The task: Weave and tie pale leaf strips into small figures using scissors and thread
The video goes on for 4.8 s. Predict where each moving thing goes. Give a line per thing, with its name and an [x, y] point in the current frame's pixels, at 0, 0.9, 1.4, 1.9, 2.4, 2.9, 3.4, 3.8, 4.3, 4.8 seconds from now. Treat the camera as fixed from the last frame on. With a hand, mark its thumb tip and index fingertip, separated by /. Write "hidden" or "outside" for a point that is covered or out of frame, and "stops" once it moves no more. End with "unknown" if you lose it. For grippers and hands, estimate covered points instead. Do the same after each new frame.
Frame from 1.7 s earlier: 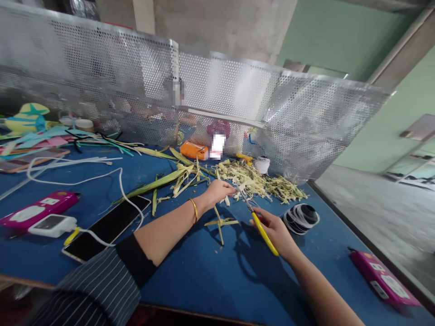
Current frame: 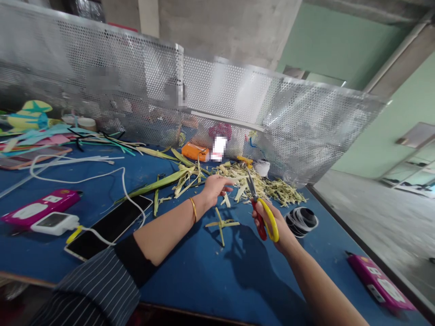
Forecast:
scissors with yellow and red handles: [261, 207] [262, 212] [251, 234] [247, 235] stops
pale leaf strip: [232, 181] [233, 182] [233, 177] [225, 192] [235, 200] [229, 199] [232, 201] [219, 192] [215, 184] [212, 186]
left hand: [234, 181]/[229, 181] [234, 182]/[231, 182] [229, 178]/[228, 180] [227, 192]/[222, 197] [234, 213]/[230, 213] [233, 215]/[226, 215] [233, 206]/[230, 215] [225, 197]/[219, 204] [220, 190]/[218, 194] [218, 190]/[220, 193]
right hand: [256, 202]/[251, 204] [252, 206]/[250, 206] [254, 231]/[256, 229] [227, 189]/[230, 191] [241, 184]/[241, 191] [232, 181]/[232, 188] [234, 182]/[234, 189] [236, 184]/[231, 182] [226, 195]/[219, 197] [227, 195]/[222, 197]

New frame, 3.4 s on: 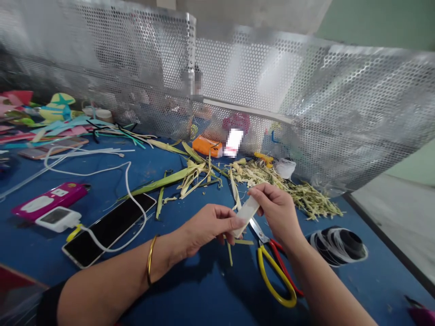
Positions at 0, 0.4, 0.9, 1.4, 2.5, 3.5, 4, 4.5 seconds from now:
pale leaf strip: [245, 215] [229, 201] [224, 191] [220, 193] [223, 193] [231, 189] [224, 190] [220, 192]
left hand: [247, 222]/[241, 231] [236, 208]/[228, 217] [230, 199]/[228, 203] [228, 199]/[230, 202] [234, 204]/[236, 201] [210, 176]/[218, 185] [230, 198]/[230, 205] [230, 197]/[226, 204]
right hand: [249, 189]/[248, 197] [252, 193]/[246, 189] [238, 207]/[229, 208] [239, 207]/[232, 209] [238, 200]/[243, 197] [237, 198]/[242, 198] [232, 202]/[236, 203] [237, 205]/[232, 203]

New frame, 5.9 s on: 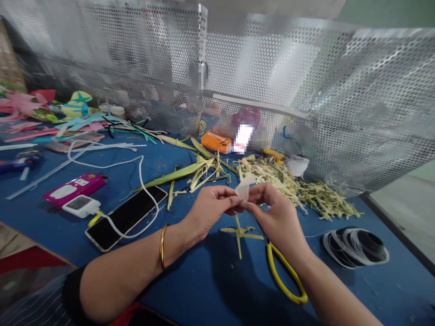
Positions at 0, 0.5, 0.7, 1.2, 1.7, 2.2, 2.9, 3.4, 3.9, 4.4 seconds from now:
right hand: [244, 201]/[249, 197] [247, 196]/[250, 192] [248, 198]/[246, 195] [247, 200]/[239, 202] [244, 197]/[244, 204] [246, 198]/[248, 197] [246, 200]/[239, 201] [245, 195]/[244, 200] [246, 197]/[251, 195] [248, 195]/[253, 192]

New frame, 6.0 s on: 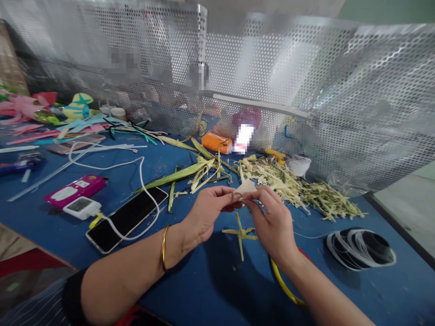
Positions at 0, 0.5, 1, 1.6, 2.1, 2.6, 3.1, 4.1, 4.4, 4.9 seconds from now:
right hand: [249, 197]/[246, 203] [246, 198]/[246, 204] [247, 198]/[253, 195] [248, 198]/[244, 200] [250, 197]/[251, 200] [247, 198]/[245, 200] [248, 197]/[247, 200] [249, 197]/[247, 201] [252, 195]/[251, 198] [249, 197]/[245, 198]

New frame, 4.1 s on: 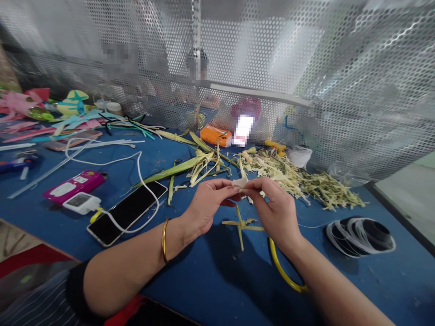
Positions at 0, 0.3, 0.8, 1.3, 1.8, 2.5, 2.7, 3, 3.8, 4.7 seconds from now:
left hand: [243, 188]/[242, 190] [244, 187]/[245, 189] [242, 187]/[242, 191] [243, 188]/[244, 189] [242, 188]/[243, 191] [243, 187]/[244, 190] [245, 190]/[246, 191] [242, 186]/[244, 192] [244, 188]/[244, 186] [245, 194]/[247, 197]
right hand: [248, 188]/[246, 193] [251, 186]/[250, 189] [247, 188]/[244, 189] [248, 188]/[246, 190] [248, 189]/[243, 190] [247, 188]/[246, 191] [249, 187]/[251, 182] [248, 188]/[245, 189] [248, 187]/[246, 187] [244, 188]/[245, 194]

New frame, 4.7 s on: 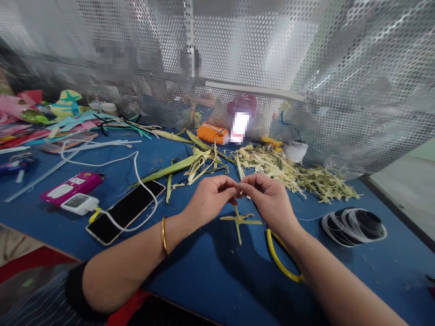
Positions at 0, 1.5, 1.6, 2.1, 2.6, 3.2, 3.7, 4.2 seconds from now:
scissors with yellow and red handles: [273, 246] [273, 246] [278, 235] [296, 226] [295, 215] [290, 220] [285, 218] [331, 219]
pale leaf strip: [238, 187] [237, 185] [237, 185] [246, 176] [250, 167] [252, 174] [251, 173] [254, 166]
left hand: [241, 189]/[243, 193] [240, 187]/[238, 191] [239, 185]/[237, 191] [247, 175]/[245, 182] [252, 169]/[251, 174] [253, 174]/[254, 177] [255, 176]/[254, 180] [257, 168]/[255, 171]
right hand: [240, 184]/[240, 189] [260, 202]/[261, 203] [273, 224]/[275, 219] [284, 227]/[277, 203] [276, 219]/[272, 200] [273, 215]/[268, 203] [272, 214]/[263, 204] [331, 221]/[299, 206]

